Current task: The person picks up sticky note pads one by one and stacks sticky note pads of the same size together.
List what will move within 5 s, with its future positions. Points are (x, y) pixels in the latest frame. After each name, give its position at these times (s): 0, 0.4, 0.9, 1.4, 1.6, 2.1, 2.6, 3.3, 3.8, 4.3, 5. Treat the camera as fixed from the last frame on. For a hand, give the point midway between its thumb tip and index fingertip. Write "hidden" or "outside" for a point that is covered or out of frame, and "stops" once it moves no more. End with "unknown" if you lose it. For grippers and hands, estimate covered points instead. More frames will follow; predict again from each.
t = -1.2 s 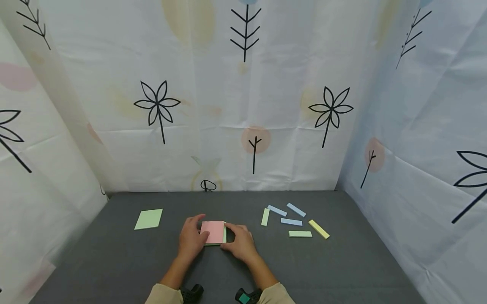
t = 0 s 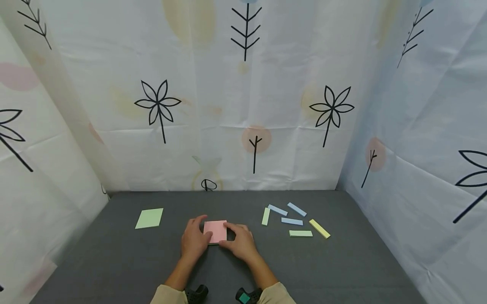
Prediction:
green square sticky note pad: (149, 219) (149, 219) (149, 219) (149, 219) (149, 219) (149, 219) (149, 219) (149, 219) (150, 219) (159, 221) (175, 225)
left hand: (206, 225) (206, 226) (206, 227) (206, 227) (205, 226) (200, 225) (183, 223) (157, 220) (149, 221) (155, 223) (171, 227)

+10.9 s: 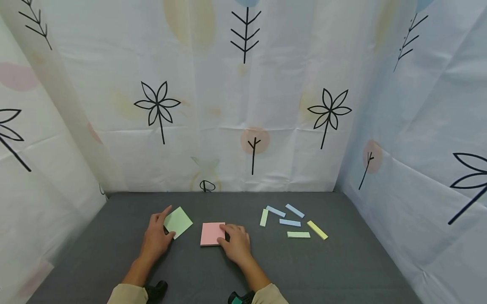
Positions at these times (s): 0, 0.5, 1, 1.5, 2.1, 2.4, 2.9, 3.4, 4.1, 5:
green square sticky note pad: (177, 222) (178, 222) (178, 222) (178, 222) (190, 223) (198, 229) (206, 231) (208, 231) (211, 232) (213, 233)
left hand: (169, 221) (169, 220) (167, 220) (168, 219) (175, 219) (183, 222) (190, 223) (194, 223) (197, 223) (200, 223)

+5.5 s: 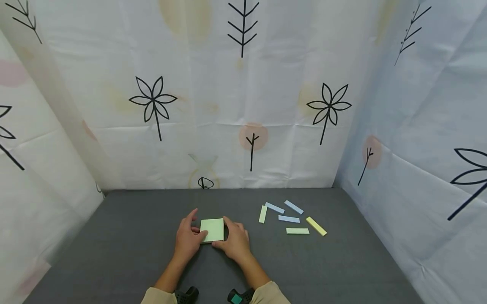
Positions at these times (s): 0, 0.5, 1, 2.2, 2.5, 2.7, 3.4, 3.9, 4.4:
narrow green sticky note pad: (263, 215) (263, 215) (263, 215) (263, 215) (263, 215) (263, 215) (263, 215) (257, 219) (254, 222)
right hand: (217, 231) (214, 233) (216, 235) (221, 235) (237, 230) (247, 224) (255, 221) (250, 227) (249, 229)

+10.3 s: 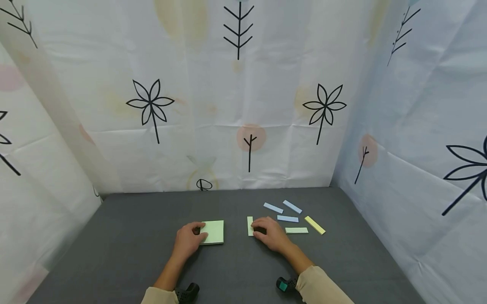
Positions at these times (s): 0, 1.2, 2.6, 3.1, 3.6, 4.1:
left hand: (203, 231) (217, 223) (249, 225) stops
right hand: (251, 231) (262, 231) (267, 232) stops

